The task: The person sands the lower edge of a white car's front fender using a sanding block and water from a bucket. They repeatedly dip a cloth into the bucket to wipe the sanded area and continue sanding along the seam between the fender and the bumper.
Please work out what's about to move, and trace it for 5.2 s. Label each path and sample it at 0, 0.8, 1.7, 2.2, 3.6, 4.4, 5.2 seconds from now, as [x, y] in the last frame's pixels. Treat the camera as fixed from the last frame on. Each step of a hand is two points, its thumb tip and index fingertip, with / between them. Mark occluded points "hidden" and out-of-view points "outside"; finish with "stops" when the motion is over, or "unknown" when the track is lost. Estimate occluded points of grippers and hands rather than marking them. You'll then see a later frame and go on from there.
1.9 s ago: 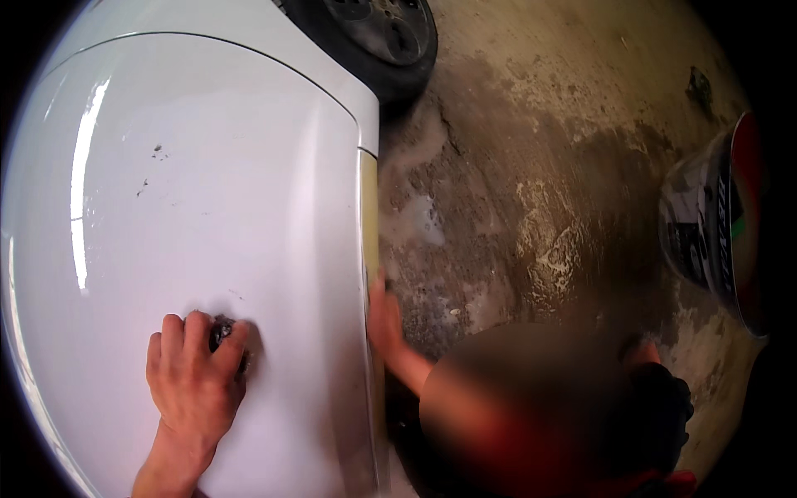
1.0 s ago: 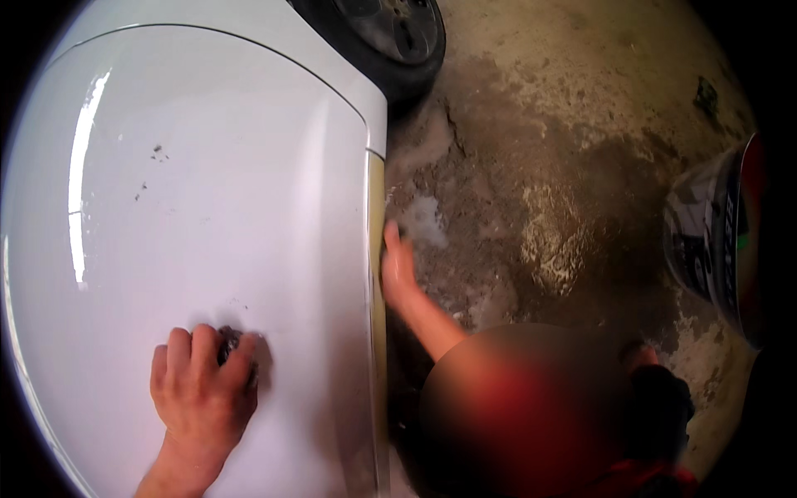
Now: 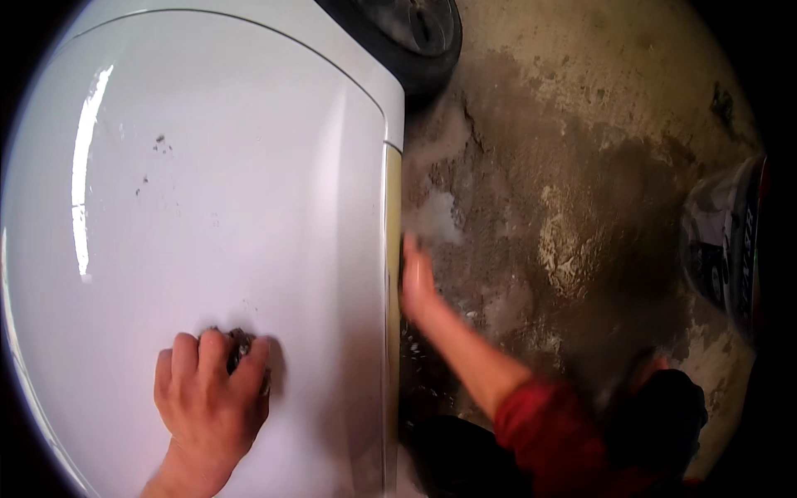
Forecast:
gray-brown cloth: [238, 347] hidden [259, 338] [259, 339] [259, 345] [261, 344] [259, 350]
black sanding block: [408, 251] [399, 254] [398, 316] [389, 364] [395, 351] [395, 356] [407, 330]
left hand: [224, 376]/[242, 360] [239, 355]/[248, 341] [266, 380]/[270, 385] [270, 376]/[272, 390] [263, 387]/[265, 410] [268, 385]/[270, 402] [264, 392]/[264, 413]
right hand: [392, 243]/[376, 248] [408, 244]/[380, 260] [384, 300]/[395, 280] [376, 349]/[389, 320] [379, 337]/[397, 312] [389, 330]/[401, 310] [392, 309]/[395, 295]

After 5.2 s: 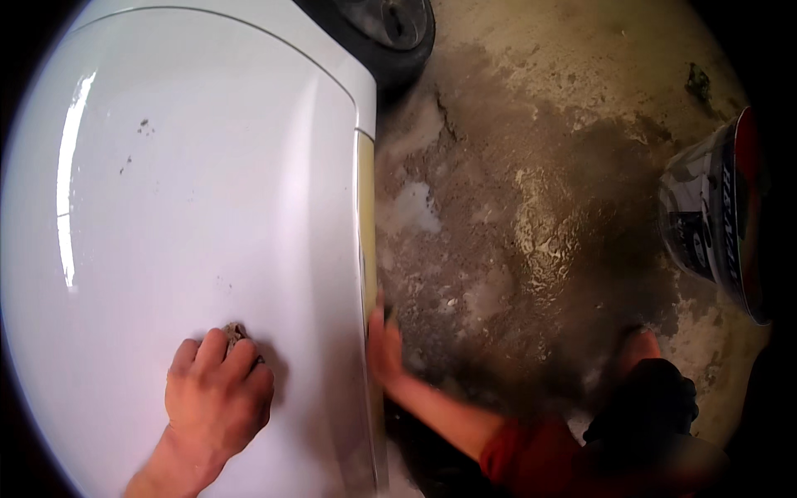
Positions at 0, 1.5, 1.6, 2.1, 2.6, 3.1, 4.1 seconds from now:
gray-brown cloth: [234, 335] [227, 335] [220, 330] [234, 281] [228, 285] [223, 289] [284, 276]
black sanding block: [385, 317] [380, 329] [369, 223] [377, 236] [350, 321] [361, 229] [446, 276]
left hand: [241, 379]/[241, 398] [238, 374]/[240, 391] [236, 369]/[237, 386] [244, 331]/[250, 337] [239, 339]/[248, 339] [248, 328]/[253, 332] [285, 283]/[266, 271]
right hand: [368, 296]/[371, 284] [366, 277]/[365, 273] [362, 243]/[361, 242] [359, 251]/[368, 238] [340, 308]/[360, 282] [354, 241]/[361, 234] [461, 249]/[434, 250]

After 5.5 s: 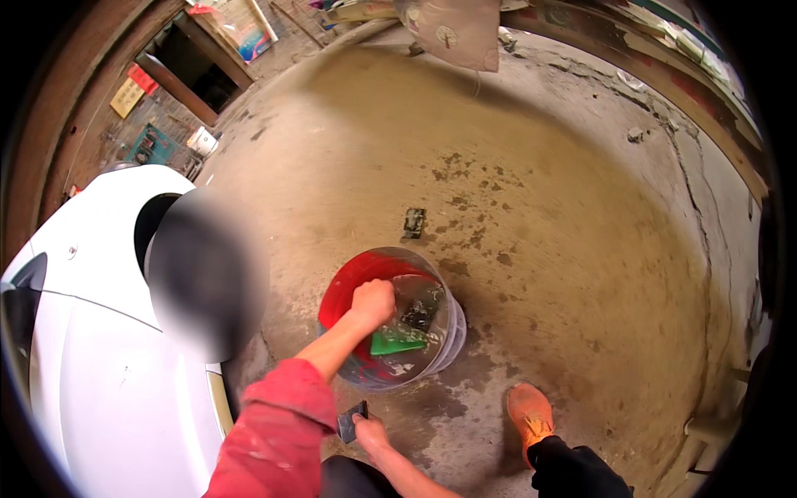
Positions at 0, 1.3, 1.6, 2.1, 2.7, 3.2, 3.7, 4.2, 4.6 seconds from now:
gray-brown cloth: hidden [387, 292] [407, 306] [386, 307] [111, 334] [162, 413] [140, 394] [136, 371] [137, 371]
black sanding block: [352, 422] hidden [441, 294] [440, 299] [376, 355] [327, 390] [312, 396] [311, 402] [305, 397]
left hand: [388, 298]/[384, 298] [322, 275]/[340, 282] [356, 294]/[386, 296] [374, 304]/[401, 297] [127, 347]/[111, 333] [179, 424]/[163, 404] [154, 413]/[136, 385] [154, 394]/[139, 367] [156, 397]/[140, 369]
right hand: [353, 412]/[349, 415] [438, 303]/[426, 292] [421, 302]/[419, 283] [435, 310]/[449, 297] [377, 360]/[387, 343] [338, 380]/[330, 379] [326, 384]/[312, 387] [322, 389]/[308, 397] [317, 386]/[303, 390]

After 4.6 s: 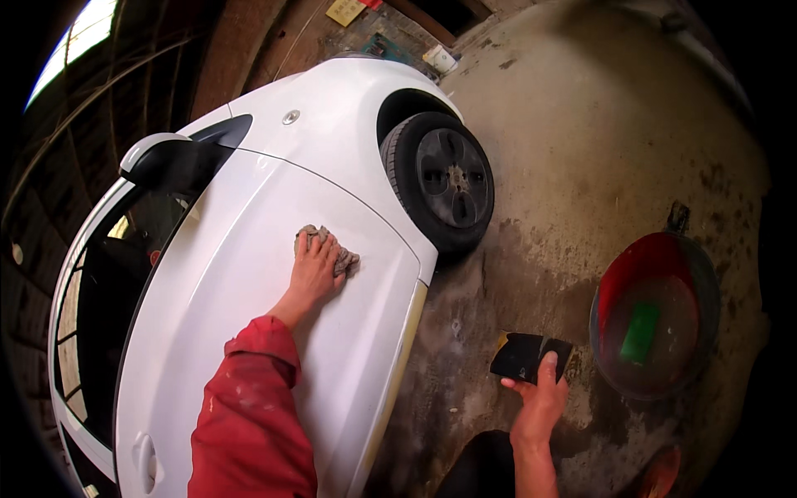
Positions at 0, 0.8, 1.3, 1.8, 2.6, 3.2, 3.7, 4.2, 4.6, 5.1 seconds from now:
gray-brown cloth: [331, 250] [328, 333] [316, 342] [298, 382] [292, 388] [299, 384] [295, 376] [292, 376] stops
black sanding block: [532, 359] [484, 352] [418, 352] [394, 381] [380, 387] [386, 379] [392, 378] [374, 423] [376, 424] [400, 365]
left hand: [340, 282]/[336, 249] [333, 370]/[343, 342] [316, 384]/[324, 373] [315, 413]/[310, 401] [309, 413]/[309, 401] [311, 410]/[311, 397] [305, 399]/[311, 391] [308, 402]/[304, 389] [305, 399]/[302, 387] [302, 399]/[300, 387]
right hand: [555, 354]/[531, 348] [484, 347]/[486, 351] [411, 360]/[421, 352] [383, 395]/[397, 379] [381, 388]/[396, 372] [379, 383]/[393, 371] [382, 380]/[402, 370] [378, 377]/[394, 364] [374, 415]/[385, 403] [383, 381]/[397, 369]

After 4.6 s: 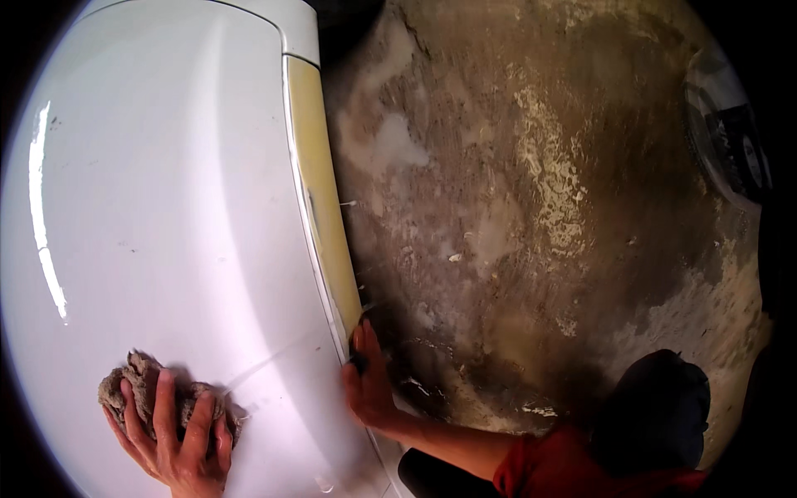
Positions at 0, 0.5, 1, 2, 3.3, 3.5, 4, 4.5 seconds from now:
gray-brown cloth: [162, 398] [157, 396] [160, 398] [150, 397] [137, 397] [139, 394] [142, 398] [132, 392]
black sanding block: [357, 355] [340, 225] [340, 250] [345, 242] [349, 262] [342, 221] [344, 211] [363, 322]
left hand: [209, 419]/[191, 398] [208, 420]/[190, 399] [211, 419]/[194, 395] [194, 426]/[187, 405] [179, 407]/[167, 381] [181, 404]/[168, 378] [180, 409]/[165, 382] [179, 387]/[157, 364]
right hand: [345, 342]/[351, 306] [326, 269]/[340, 232] [332, 270]/[343, 240] [334, 261]/[339, 249] [333, 271]/[339, 250] [326, 252]/[332, 235] [324, 245]/[330, 233] [337, 298]/[343, 274]

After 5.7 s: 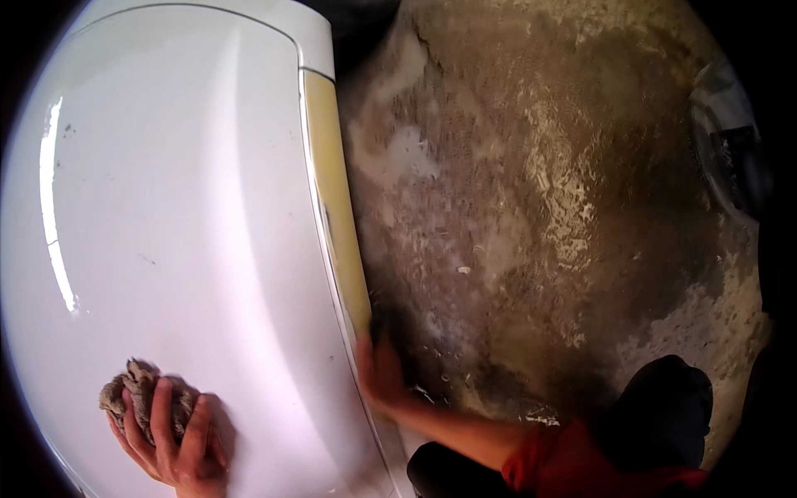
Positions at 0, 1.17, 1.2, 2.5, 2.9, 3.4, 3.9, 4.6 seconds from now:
gray-brown cloth: [149, 402] [155, 416] [158, 412] [190, 412] [187, 414] [199, 413] [194, 417] [196, 423]
black sanding block: [376, 331] [368, 282] [362, 243] [366, 320] [357, 321] [366, 365] [345, 295] [349, 312]
left hand: [191, 422]/[192, 405] [207, 435]/[208, 429] [208, 435]/[209, 430] [253, 451]/[252, 446] [244, 449]/[246, 444] [244, 446]/[246, 441] [240, 448]/[244, 443] [246, 452]/[249, 449]
right hand: [356, 319]/[361, 293] [350, 263]/[358, 261] [346, 251]/[352, 255] [367, 343]/[378, 316] [346, 338]/[361, 303] [354, 369]/[366, 331] [337, 325]/[356, 289] [339, 331]/[361, 295]

